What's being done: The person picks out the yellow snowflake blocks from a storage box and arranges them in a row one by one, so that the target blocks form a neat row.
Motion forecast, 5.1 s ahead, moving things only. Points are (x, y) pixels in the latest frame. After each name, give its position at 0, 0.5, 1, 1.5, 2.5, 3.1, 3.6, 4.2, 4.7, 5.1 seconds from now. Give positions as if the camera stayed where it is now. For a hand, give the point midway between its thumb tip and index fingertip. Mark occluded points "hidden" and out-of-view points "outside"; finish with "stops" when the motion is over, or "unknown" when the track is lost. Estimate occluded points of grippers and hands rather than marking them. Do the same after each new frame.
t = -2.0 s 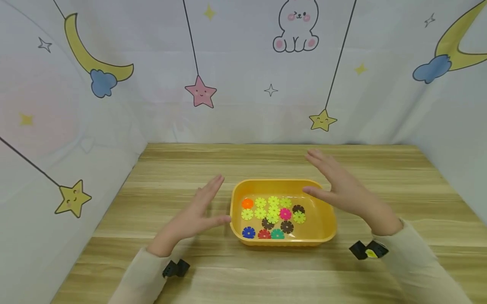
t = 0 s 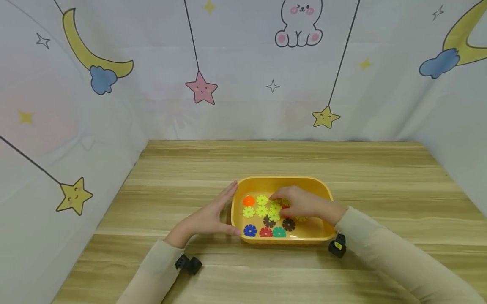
yellow snowflake block: (275, 208) (275, 208) (277, 206) (278, 204) (319, 177) (340, 175) (344, 177) (348, 181) (346, 183) (345, 184)

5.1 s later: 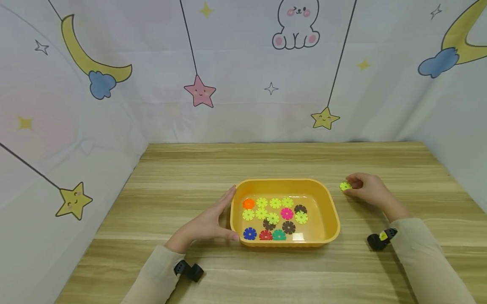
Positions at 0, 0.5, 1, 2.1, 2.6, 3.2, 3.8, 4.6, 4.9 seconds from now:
right hand: (338, 184) (338, 184) (338, 185) (341, 178) (331, 170) (314, 175) (294, 186) (280, 199) (275, 202)

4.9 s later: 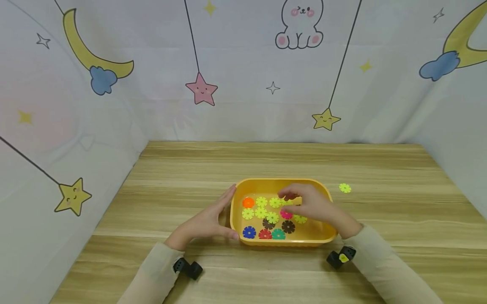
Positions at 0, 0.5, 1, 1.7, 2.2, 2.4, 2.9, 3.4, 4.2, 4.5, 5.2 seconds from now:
yellow snowflake block: (272, 218) (272, 218) (272, 218) (271, 217) (272, 217) (272, 217) (273, 214) (276, 207) (300, 189) (314, 182) (343, 173)
right hand: (275, 202) (270, 206) (268, 211) (266, 215) (266, 216) (266, 217) (267, 214) (271, 207) (294, 189) (308, 182) (337, 173)

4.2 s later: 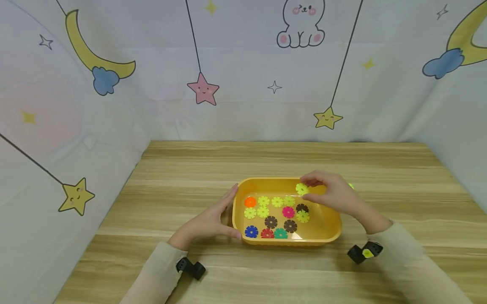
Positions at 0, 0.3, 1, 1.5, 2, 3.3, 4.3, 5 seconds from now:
yellow snowflake block: (302, 188) (316, 182) (346, 172) (360, 171) (366, 175) (362, 185) stops
right hand: (296, 188) (310, 182) (339, 172) (353, 170) (358, 174) (354, 183) (353, 184) (356, 177)

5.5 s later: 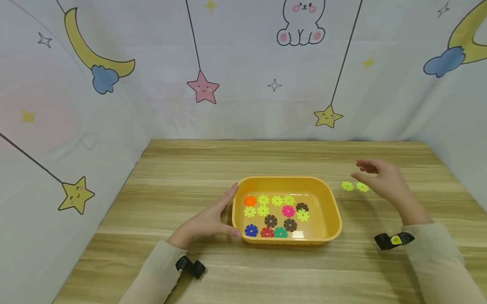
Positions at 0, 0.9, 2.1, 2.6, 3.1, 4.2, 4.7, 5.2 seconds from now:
right hand: (347, 167) (316, 180) (294, 204) (293, 211) (296, 213) (293, 217) stops

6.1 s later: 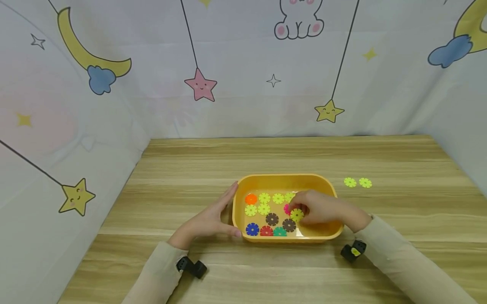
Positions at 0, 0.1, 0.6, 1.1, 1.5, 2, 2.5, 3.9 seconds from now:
yellow snowflake block: (297, 215) (297, 214) (298, 215) (298, 216) (298, 216) (298, 216) (297, 213) (370, 170)
right hand: (289, 215) (290, 216) (289, 216) (290, 218) (291, 217) (291, 218) (289, 216) (357, 172)

